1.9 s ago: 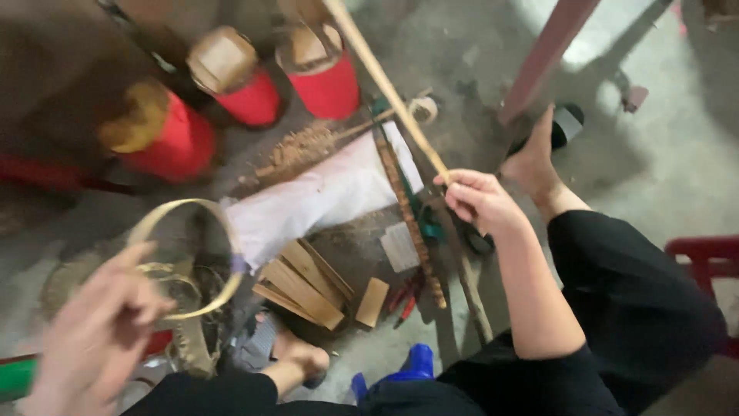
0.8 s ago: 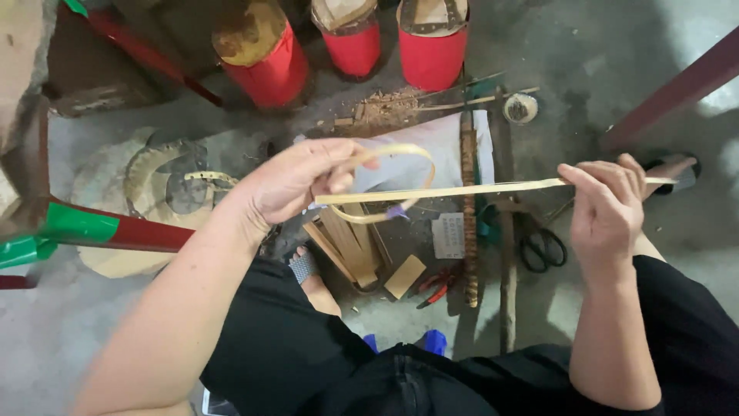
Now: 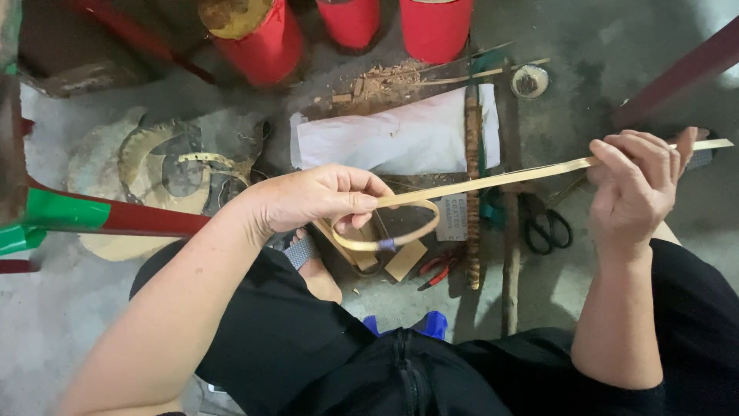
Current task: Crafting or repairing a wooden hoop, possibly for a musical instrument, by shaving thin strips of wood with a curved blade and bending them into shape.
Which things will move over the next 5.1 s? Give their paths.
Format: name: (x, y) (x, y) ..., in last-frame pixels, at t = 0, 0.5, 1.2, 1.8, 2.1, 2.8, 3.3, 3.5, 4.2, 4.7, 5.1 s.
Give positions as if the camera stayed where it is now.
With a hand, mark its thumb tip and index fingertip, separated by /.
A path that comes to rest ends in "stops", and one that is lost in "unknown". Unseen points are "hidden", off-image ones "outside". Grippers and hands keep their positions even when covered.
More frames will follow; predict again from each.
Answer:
bamboo hoop with purple tie: (385, 223) (386, 203) (388, 233) (403, 212) (413, 210) (399, 195) (359, 151) (351, 155) (364, 172) (398, 222) (407, 235)
long thin bamboo strip: (537, 172) (485, 177) (477, 179) (449, 192) (458, 187) (432, 161) (391, 136) (380, 133) (424, 120) (472, 184) (454, 203)
left hand: (377, 204)/(397, 212) (374, 202)/(391, 205) (376, 213)/(396, 218) (377, 198)/(397, 193) (387, 198)/(411, 191) (389, 179)/(415, 163) (320, 134)/(346, 105) (313, 134)/(339, 105) (319, 170)/(349, 155) (383, 237)/(409, 242) (402, 248)/(423, 257)
right hand: (613, 145)/(590, 147) (491, 186)/(502, 148) (425, 215)/(454, 149) (439, 190)/(420, 176) (451, 186)/(436, 175) (420, 174)/(413, 151) (407, 208)/(397, 185) (394, 222)/(381, 207) (445, 194)/(432, 172) (529, 148)/(509, 144) (500, 155)/(483, 159)

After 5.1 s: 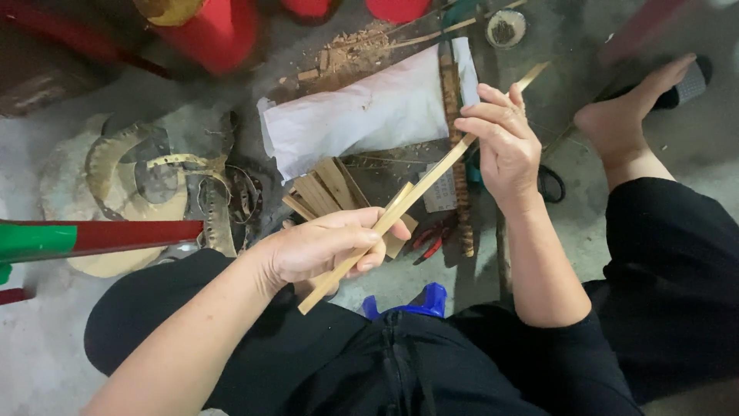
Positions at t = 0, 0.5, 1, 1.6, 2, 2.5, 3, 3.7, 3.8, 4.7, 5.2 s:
bamboo hoop with purple tie: (381, 220) (384, 214) (333, 185) (293, 183) (294, 187) (312, 182) (323, 177) (336, 183) (337, 183) (362, 175) (374, 168)
long thin bamboo strip: (430, 177) (416, 176) (348, 121) (296, 109) (299, 120) (307, 114) (316, 106) (322, 126) (322, 126) (358, 124) (366, 115)
left hand: (377, 234)/(402, 240) (379, 227)/(400, 235) (303, 168)/(330, 150) (253, 150)/(282, 126) (257, 145)/(282, 121) (275, 135)/(296, 120) (294, 138)/(319, 119) (325, 139)/(346, 119) (327, 136)/(348, 115) (339, 138)/(362, 131) (352, 150)/(372, 123)
right hand: (474, 117)/(456, 123) (459, 119)/(442, 116) (393, 183)/(391, 158) (354, 236)/(346, 232) (348, 274)/(335, 266) (350, 263)/(339, 261) (350, 254)/(354, 252) (352, 243)/(348, 247) (353, 242)/(349, 249) (358, 226)/(351, 228) (371, 216)/(363, 219)

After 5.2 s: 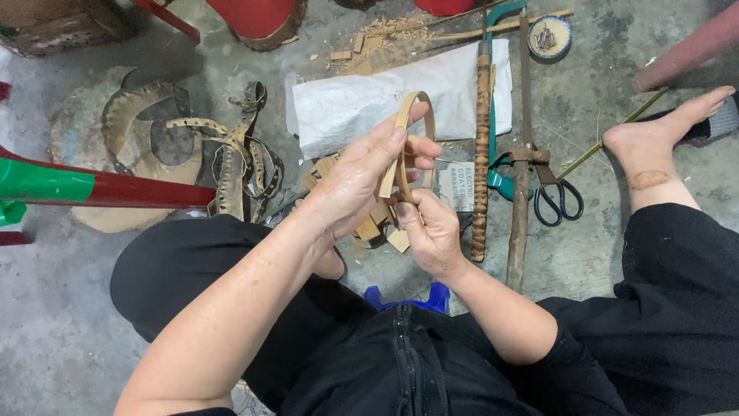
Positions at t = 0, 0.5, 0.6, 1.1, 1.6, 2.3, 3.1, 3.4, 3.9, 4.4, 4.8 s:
bamboo hoop with purple tie: (415, 153) (413, 151) (414, 152) (411, 151) (411, 145) (421, 148) (523, 126) (429, 178) (401, 215) (416, 195) (385, 112)
long thin bamboo strip: (416, 97) (415, 99) (416, 99) (404, 98) (397, 95) (388, 103) (472, 69) (373, 146) (384, 232) (402, 235) (402, 208)
left hand: (401, 130)/(420, 107) (422, 158)/(428, 105) (424, 159)/(430, 103) (427, 154)/(434, 116) (435, 155)/(438, 118) (460, 149)/(460, 123) (408, 150)/(427, 116) (365, 75)/(400, 63) (434, 201)/(422, 221) (417, 163)/(414, 181) (333, 82)/(338, 104)
right hand: (402, 202)/(392, 204) (411, 200)/(398, 210) (412, 200)/(397, 209) (418, 197)/(400, 197) (429, 191)/(416, 211) (484, 171)/(468, 203) (611, 149)/(593, 182) (500, 166)/(499, 204) (441, 198)/(448, 226) (498, 130)/(446, 138) (513, 138)/(496, 122)

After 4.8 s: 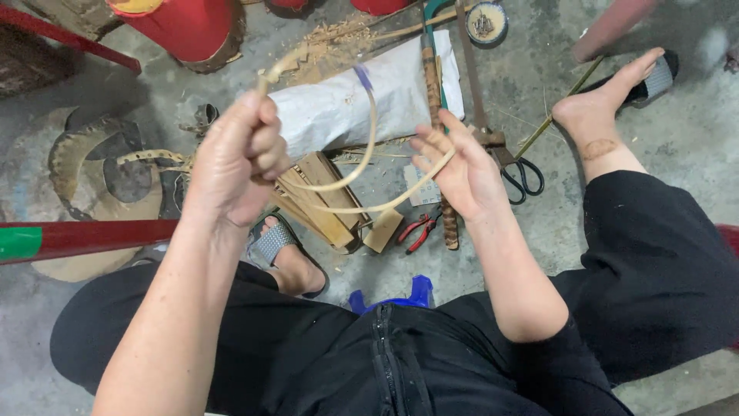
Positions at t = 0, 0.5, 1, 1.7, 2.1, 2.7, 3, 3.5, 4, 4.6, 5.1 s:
bamboo hoop with purple tie: (318, 120) (279, 88) (379, 160) (366, 169) (387, 183) (384, 202) (381, 205) (383, 196) (296, 141) (236, 139) (272, 165)
long thin bamboo strip: (358, 210) (367, 181) (421, 207) (440, 210) (425, 226) (414, 246) (412, 245) (410, 242) (370, 163) (407, 147) (417, 158)
left hand: (259, 98)/(268, 119) (196, 79)/(219, 102) (326, 132)/(331, 153) (304, 132)/(310, 156) (339, 156)/(342, 176) (343, 168)/(345, 188) (346, 171)/(347, 190) (341, 161)/(344, 179) (236, 117)/(262, 121) (273, 152)/(270, 143) (418, 157)/(429, 160)
right hand: (455, 125)/(441, 112) (450, 158)/(445, 141) (482, 147)/(481, 143) (480, 175)/(481, 177) (460, 164)/(457, 159) (437, 183)/(424, 140) (435, 185)/(416, 153) (440, 166)/(436, 147) (460, 130)/(454, 132) (482, 124)/(485, 127) (478, 123)/(476, 124)

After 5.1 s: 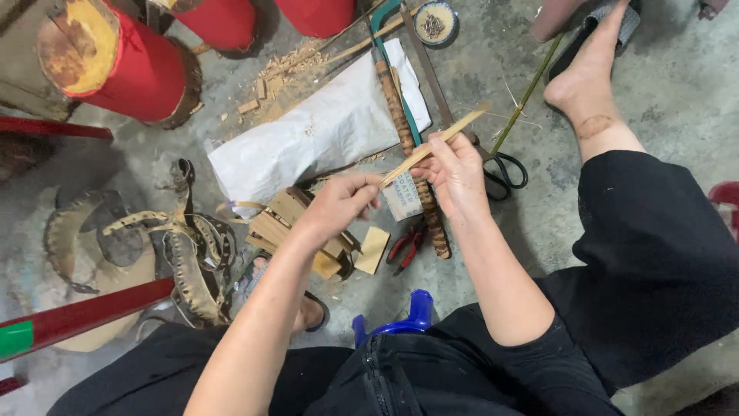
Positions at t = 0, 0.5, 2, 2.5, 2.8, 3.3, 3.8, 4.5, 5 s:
long thin bamboo strip: (375, 186) (252, 237) (206, 159) (105, 160) (113, 196) (161, 197) (150, 206) (156, 237) (178, 235)
curved billhook with long wrapped handle: (396, 113) (396, 113) (455, 149) (360, 167) (333, 209) (297, 246) (260, 257) (288, 286) (293, 295)
left hand: (373, 189)/(386, 188) (337, 205)/(330, 218) (211, 154)/(224, 137) outside/(128, 97) (77, 164)/(147, 161) (148, 181)/(192, 228) (141, 235)/(167, 203) (152, 252)/(173, 237) (173, 247)/(179, 203)
right hand: (433, 138)/(433, 138) (369, 196)/(358, 199) (462, 215)/(470, 205) (474, 294)/(471, 262) (453, 312)/(449, 280) (219, 241)/(206, 162) (198, 250)/(163, 199) (230, 266)/(210, 220) (244, 280)/(222, 228)

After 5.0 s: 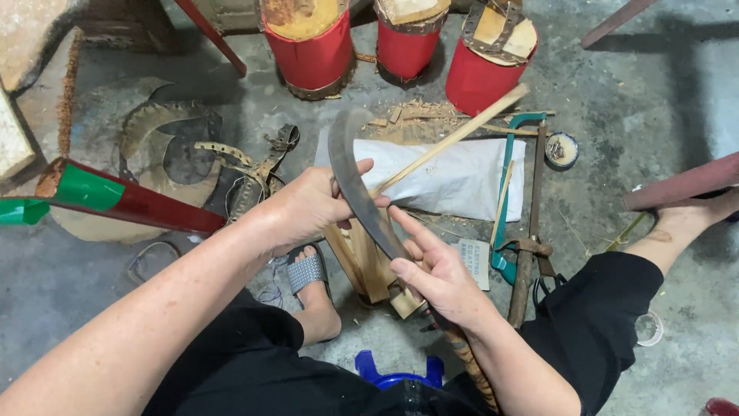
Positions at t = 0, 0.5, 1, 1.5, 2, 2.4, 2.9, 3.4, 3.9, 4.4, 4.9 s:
long thin bamboo strip: (369, 195) (373, 201) (392, 209) (389, 217) (384, 222) (361, 212) (366, 218) (364, 219) (335, 225) (321, 224) (308, 228)
curved billhook with long wrapped handle: (433, 300) (451, 310) (468, 320) (470, 324) (469, 324) (460, 322) (434, 315) (442, 311) (441, 310) (457, 301) (483, 292)
left hand: (376, 204)/(376, 169) (378, 210)/(388, 199) (387, 198)/(385, 213) (386, 212)/(383, 215) (387, 201)/(398, 207) (362, 218)/(370, 173) (365, 226)/(378, 219) (370, 222)/(379, 220) (350, 217)/(362, 219) (336, 226)/(350, 228) (321, 226)/(335, 229)
right hand: (394, 263)/(393, 209) (414, 257)/(404, 207) (439, 253)/(420, 210) (441, 247)/(422, 206) (442, 247)/(419, 206) (421, 260)/(418, 209) (393, 270)/(417, 203) (405, 258)/(433, 201) (401, 256)/(431, 195) (420, 244)/(450, 191) (464, 223)/(491, 180)

